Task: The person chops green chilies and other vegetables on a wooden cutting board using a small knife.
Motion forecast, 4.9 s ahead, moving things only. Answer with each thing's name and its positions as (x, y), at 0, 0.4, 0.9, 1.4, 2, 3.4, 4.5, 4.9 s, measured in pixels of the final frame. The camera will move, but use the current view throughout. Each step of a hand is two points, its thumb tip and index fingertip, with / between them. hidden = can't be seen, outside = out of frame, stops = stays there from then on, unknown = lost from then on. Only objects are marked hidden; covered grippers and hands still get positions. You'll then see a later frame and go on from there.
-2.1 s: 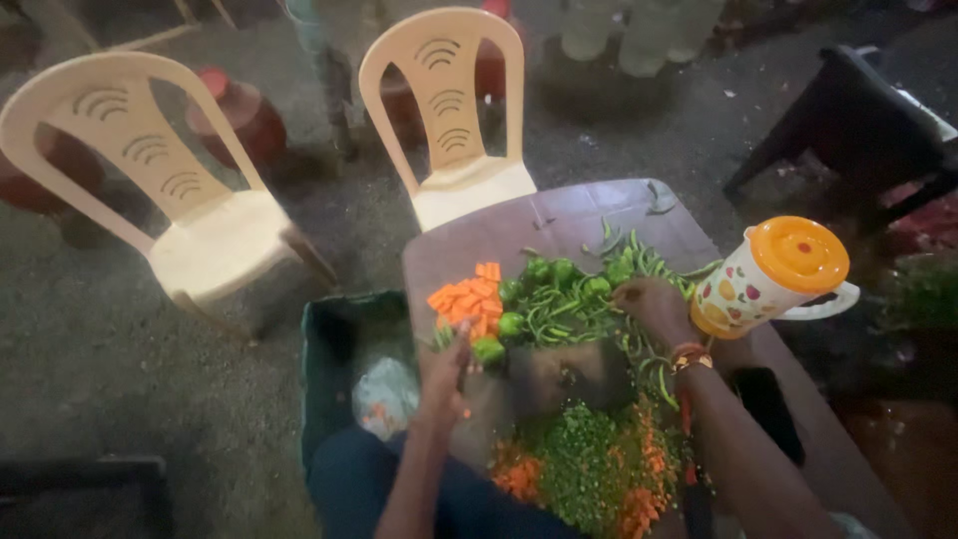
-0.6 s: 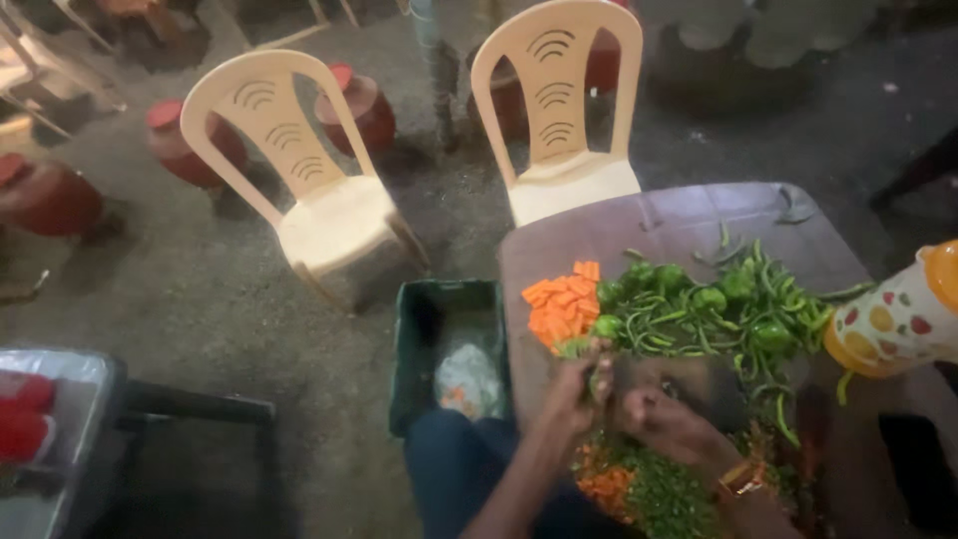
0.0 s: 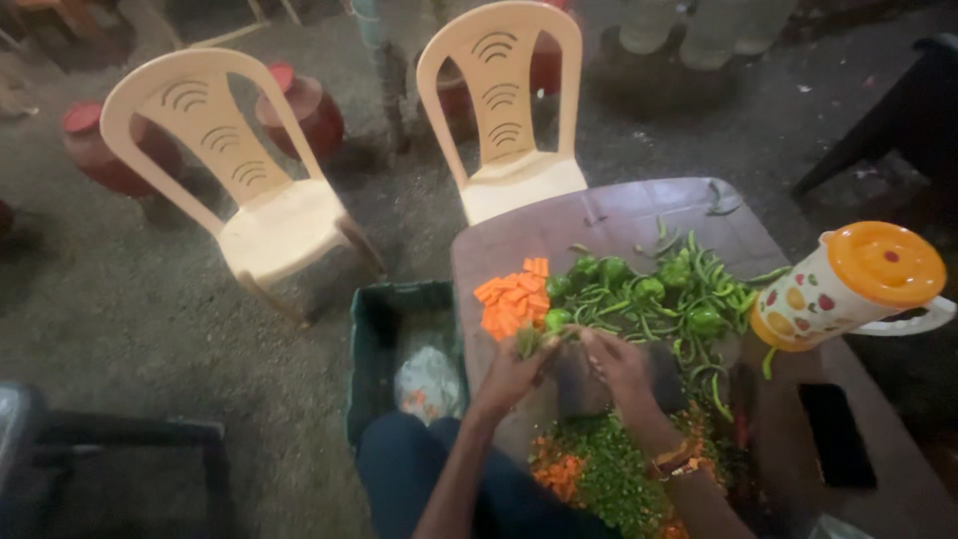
bunch of green chilies: (536, 340) (544, 360) (536, 371) (509, 343) (484, 333) (548, 355) (536, 347) (525, 342)
left hand: (554, 341)/(557, 350) (561, 372)/(560, 369) (552, 397)/(557, 393) (531, 344)/(513, 333) (515, 327)/(503, 328) (563, 373)/(566, 354) (553, 344)/(555, 354) (540, 332)/(549, 345)
right hand: (591, 342)/(576, 336) (576, 356)/(578, 359) (587, 383)/(588, 402) (563, 279)/(550, 270) (699, 282)/(699, 279) (579, 337)/(560, 339) (567, 372)/(570, 376) (571, 402)/(572, 391)

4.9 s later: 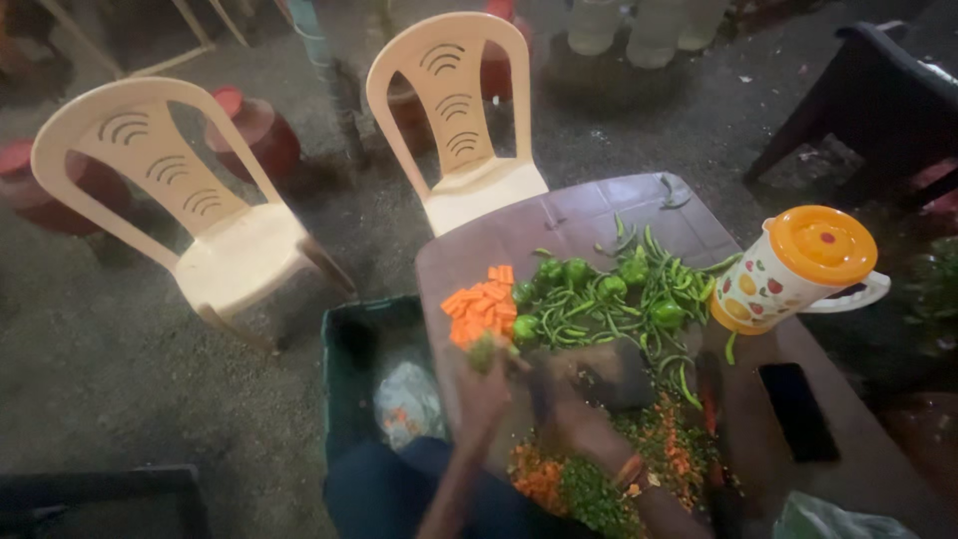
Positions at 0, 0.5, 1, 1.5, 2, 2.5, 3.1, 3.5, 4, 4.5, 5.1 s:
bunch of green chilies: (488, 353) (363, 347) (403, 347) (413, 343) (479, 346) (493, 358) (468, 346) (468, 349) (449, 356) (421, 349) (463, 355)
left hand: (502, 342)/(512, 354) (378, 321)/(385, 327) (409, 324)/(429, 318) (431, 325)/(448, 323) (492, 333)/(465, 336) (519, 365)/(517, 363) (486, 334)/(492, 333) (480, 332)/(482, 333) (450, 327)/(457, 335) (445, 328)/(444, 354) (487, 341)/(488, 336)
right hand: (542, 408)/(542, 396) (528, 333)/(524, 325) (571, 296)/(560, 282) (573, 290)/(575, 284) (544, 300)/(539, 290) (529, 341)/(524, 356) (533, 356)/(522, 387) (515, 362)/(509, 380) (587, 337)/(573, 340) (525, 313)/(527, 299) (585, 308)/(586, 303)

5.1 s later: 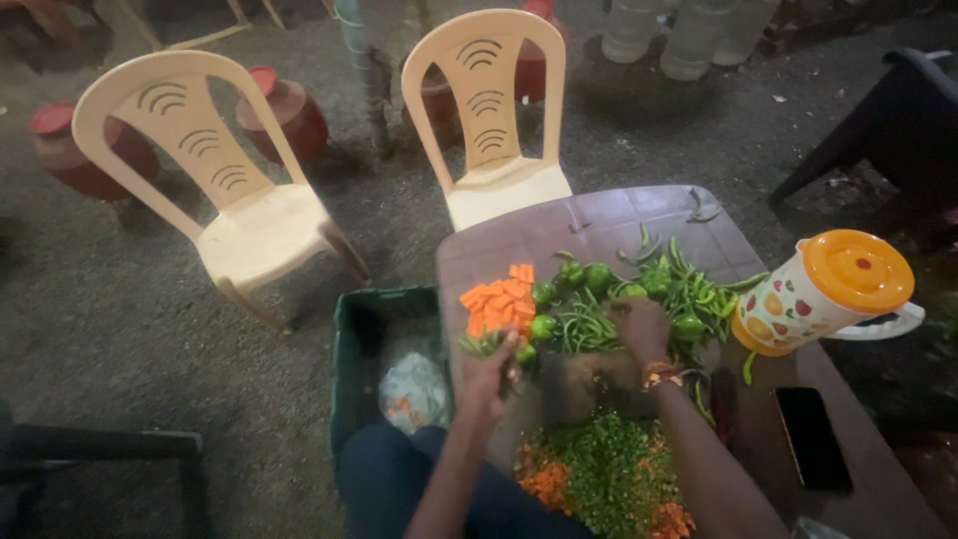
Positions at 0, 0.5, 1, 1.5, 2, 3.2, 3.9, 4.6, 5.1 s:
bunch of green chilies: (488, 347) (520, 349) (528, 357) (493, 346) (484, 336) (620, 384) (623, 386) (623, 394) (627, 394)
small knife: (723, 439) (723, 439) (723, 439) (723, 439) (723, 439) (749, 514) (685, 436) stops
left hand: (514, 336)/(514, 330) (548, 352)/(544, 348) (555, 369)/(541, 367) (485, 320)/(495, 324) (506, 333)/(500, 354) (613, 403)/(612, 370) (610, 393)/(613, 388) (600, 403)/(620, 370) (614, 396)/(623, 390)
right hand: (611, 313)/(612, 307) (564, 326)/(552, 336) (566, 339)/(568, 339) (525, 387)/(519, 369) (578, 404)/(579, 380) outside/(720, 526) (656, 475)/(674, 461) (659, 472)/(674, 459) (664, 478)/(682, 463)

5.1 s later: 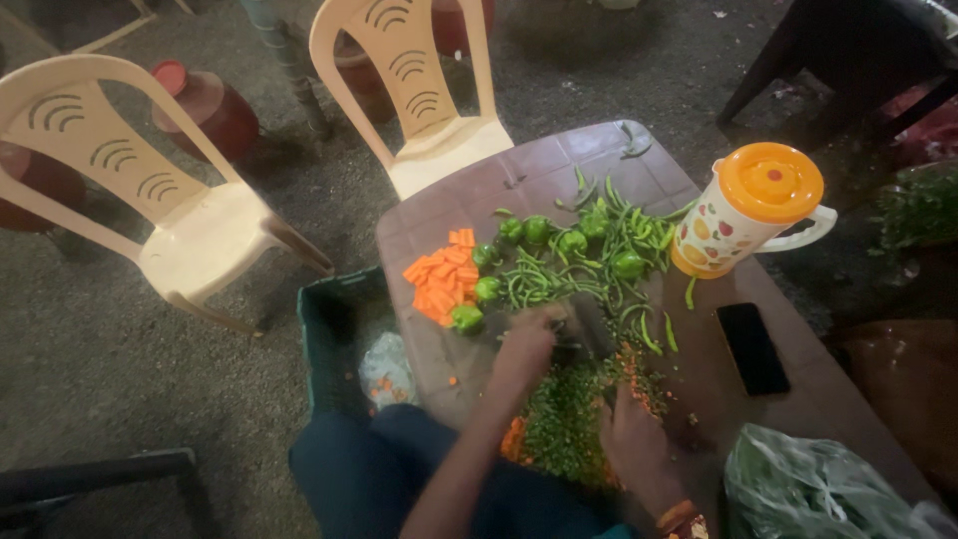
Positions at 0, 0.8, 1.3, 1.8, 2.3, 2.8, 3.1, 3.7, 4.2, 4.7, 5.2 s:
small knife: (597, 367) (581, 347) (583, 352) (586, 363) (584, 366) (584, 370) (577, 359) (580, 357) (569, 359) (564, 359) (573, 373)
left hand: (544, 342)/(553, 335) (550, 343)/(550, 346) (546, 340)/(550, 340) (545, 343)/(554, 338) (546, 341)/(549, 338) (545, 345)/(548, 343) (546, 351)/(549, 347) (540, 347)/(542, 342) (540, 357)/(543, 343) (531, 353)/(538, 335) (529, 349)/(529, 353)
right hand: (603, 410)/(619, 393) (591, 392)/(603, 376) (594, 405)/(610, 377) (593, 410)/(606, 376) (591, 414)/(606, 383) (582, 420)/(603, 397) (580, 392)/(591, 378) (577, 394)/(594, 385) (560, 391)/(577, 372) (559, 386)/(577, 377) (571, 414)/(589, 396)

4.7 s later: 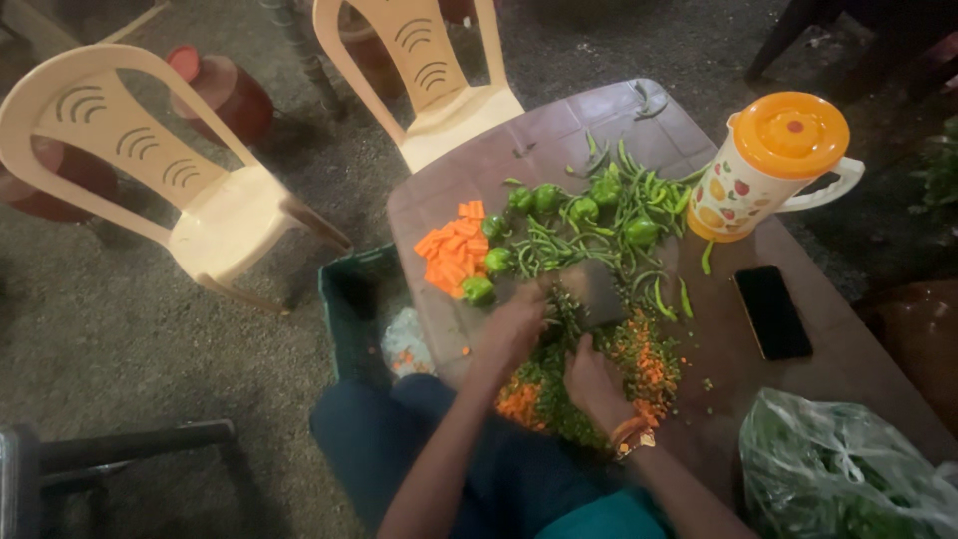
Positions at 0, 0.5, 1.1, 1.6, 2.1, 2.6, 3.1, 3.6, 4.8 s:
small knife: (567, 323) (576, 340) (573, 344) (569, 340) (573, 328) (565, 328) (564, 332) (557, 329) (568, 333)
left hand: (538, 321)/(545, 303) (537, 317)/(537, 322) (537, 319)/(536, 320) (537, 321)/(538, 322) (540, 320)/(541, 315) (539, 327)/(539, 321) (542, 322)/(542, 318) (540, 322)/(541, 303) (538, 322)/(543, 320)
right hand: (567, 355)/(586, 346) (578, 382)/(598, 365) (579, 383)/(598, 369) (577, 377)/(596, 368) (581, 369)/(599, 363) (573, 364)/(590, 344) (567, 369)/(583, 349) (559, 363)/(578, 350) (576, 365)/(596, 349)

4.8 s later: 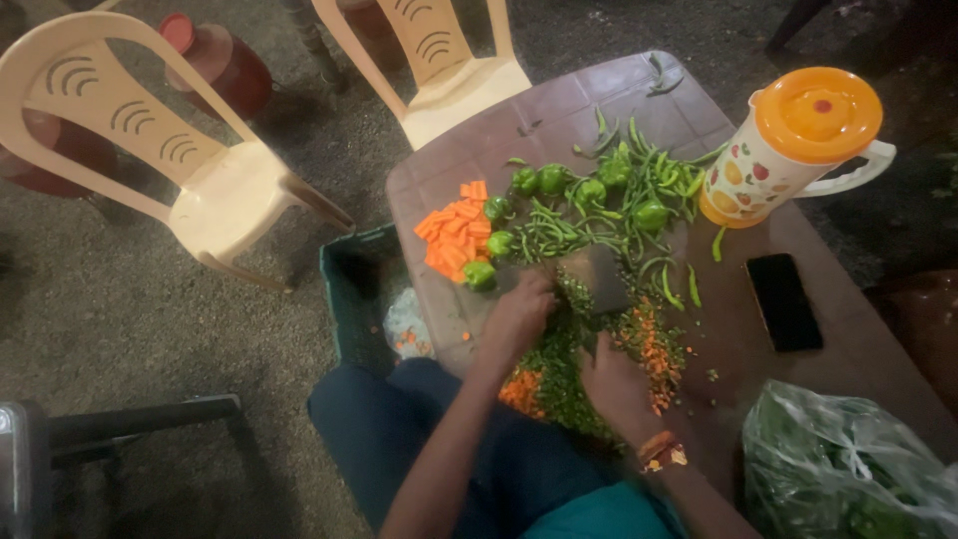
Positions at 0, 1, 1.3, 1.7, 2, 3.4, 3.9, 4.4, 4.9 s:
small knife: (575, 320) (571, 320) (571, 309) (565, 311) (569, 321) (562, 322) (556, 312) (558, 314) (559, 321)
right hand: (582, 354)/(604, 337) (576, 356)/(595, 346) (576, 342)/(593, 336) (567, 345)/(585, 333) (577, 362)/(595, 356) (566, 356)/(588, 339) (572, 362)/(591, 353) stops

